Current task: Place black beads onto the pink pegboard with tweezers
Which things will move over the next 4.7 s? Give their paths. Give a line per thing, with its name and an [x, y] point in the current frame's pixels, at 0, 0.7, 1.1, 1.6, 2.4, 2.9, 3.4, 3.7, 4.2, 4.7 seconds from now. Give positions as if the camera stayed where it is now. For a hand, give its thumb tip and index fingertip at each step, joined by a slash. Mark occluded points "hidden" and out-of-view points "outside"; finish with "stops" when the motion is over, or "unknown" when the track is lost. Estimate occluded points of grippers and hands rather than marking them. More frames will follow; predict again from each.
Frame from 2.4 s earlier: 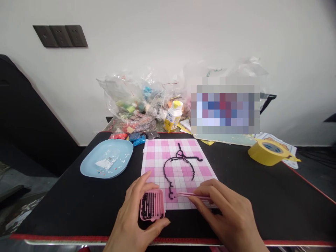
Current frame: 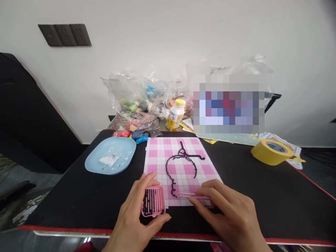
pink tweezers: [195, 196] [195, 197] [186, 209] [180, 208] [196, 196] [196, 196] [196, 196] [196, 196] [196, 196] [192, 206]
left hand: [162, 208]/[156, 174] [164, 211]/[157, 174] [166, 217]/[159, 176] stops
right hand: [193, 195]/[197, 197] [195, 196]/[196, 195] [191, 209]/[188, 204] [191, 212]/[181, 205] [198, 194]/[202, 198] [196, 195]/[199, 198] [197, 195]/[199, 198] [198, 195]/[200, 196] [197, 194]/[200, 198] [196, 203]/[197, 202]

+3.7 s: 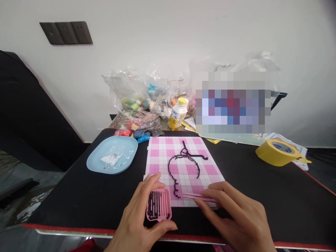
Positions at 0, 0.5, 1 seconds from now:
pink tweezers: [200, 197] [199, 197] [195, 207]
right hand: [201, 196]/[203, 197] [201, 196]/[203, 199] [200, 204]/[201, 204]

